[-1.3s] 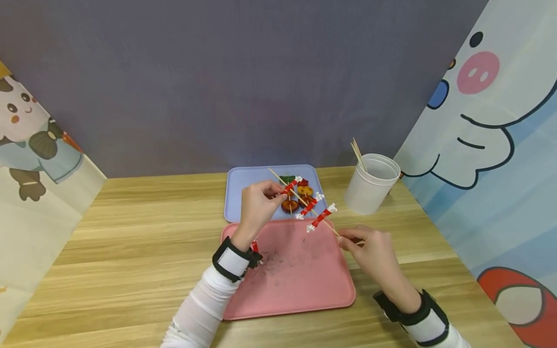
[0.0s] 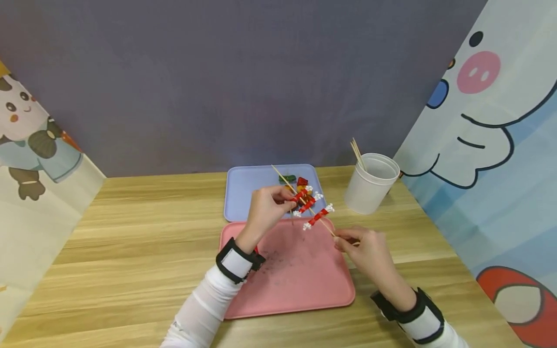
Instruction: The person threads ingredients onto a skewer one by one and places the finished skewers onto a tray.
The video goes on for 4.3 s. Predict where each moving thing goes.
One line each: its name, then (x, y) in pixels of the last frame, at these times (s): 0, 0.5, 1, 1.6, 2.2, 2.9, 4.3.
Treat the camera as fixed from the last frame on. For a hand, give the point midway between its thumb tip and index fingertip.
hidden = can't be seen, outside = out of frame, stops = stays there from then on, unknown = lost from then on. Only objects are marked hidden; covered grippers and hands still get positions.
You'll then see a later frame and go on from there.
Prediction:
bamboo skewer: (306, 205) (306, 203) (316, 204) (332, 208) (337, 211) (337, 211) (314, 208)
red and white wrapped candy: (319, 217) (319, 215) (328, 215) (343, 218) (346, 217) (347, 217) (326, 217)
red and white wrapped candy: (307, 205) (309, 204) (318, 204) (333, 207) (337, 207) (337, 208) (316, 208)
red and white wrapped candy: (300, 195) (300, 196) (309, 196) (324, 201) (329, 200) (329, 201) (306, 200)
red and white wrapped candy: (257, 250) (257, 250) (257, 250) (257, 250) (257, 251) (257, 252) (258, 200)
left hand: (298, 203) (294, 199) (265, 218) (260, 241) (257, 245) (257, 245) (253, 204)
right hand: (339, 239) (340, 237) (346, 233) (361, 235) (365, 236) (365, 236) (347, 236)

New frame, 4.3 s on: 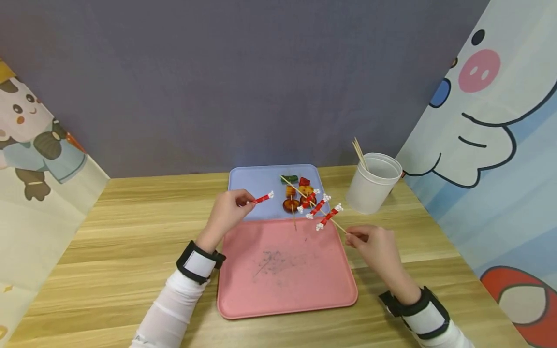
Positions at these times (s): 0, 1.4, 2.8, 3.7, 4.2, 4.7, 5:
bamboo skewer: (317, 207) (298, 205) stops
red and white wrapped candy: (329, 217) (316, 217) stops
red and white wrapped candy: (319, 207) (303, 208) stops
red and white wrapped candy: (309, 199) (292, 200) stops
red and white wrapped candy: (262, 199) (252, 172) (256, 171) (260, 173) (262, 175) (271, 181) (278, 185)
left hand: (257, 204) (248, 178) (250, 177) (256, 180) (259, 182) (267, 188) (275, 193)
right hand: (350, 235) (338, 234) stops

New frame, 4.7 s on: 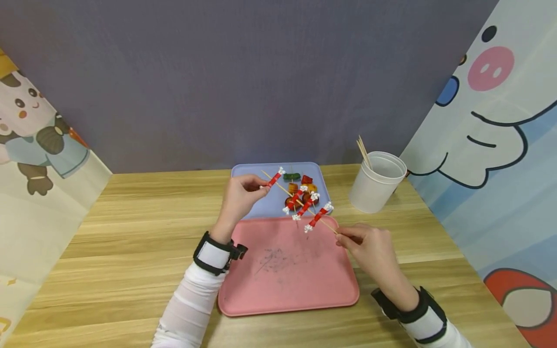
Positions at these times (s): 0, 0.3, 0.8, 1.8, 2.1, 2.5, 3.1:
bamboo skewer: (302, 204) (303, 204) (303, 205) (284, 205) (279, 194) (275, 194) (274, 199)
red and white wrapped candy: (319, 217) (318, 217) (317, 218) (286, 214) (279, 201) (275, 199) (273, 203)
red and white wrapped candy: (306, 206) (306, 206) (306, 206) (283, 201) (278, 190) (274, 190) (273, 195)
red and white wrapped candy: (295, 199) (297, 198) (295, 198) (279, 191) (276, 181) (273, 182) (272, 188)
red and white wrapped candy: (274, 180) (281, 184) (286, 187) (275, 181) (275, 173) (272, 175) (272, 181)
left hand: (271, 186) (278, 192) (283, 195) (256, 177) (225, 182) (196, 194) (189, 194)
right hand: (341, 236) (340, 236) (338, 241) (295, 238) (283, 222) (277, 219) (277, 222)

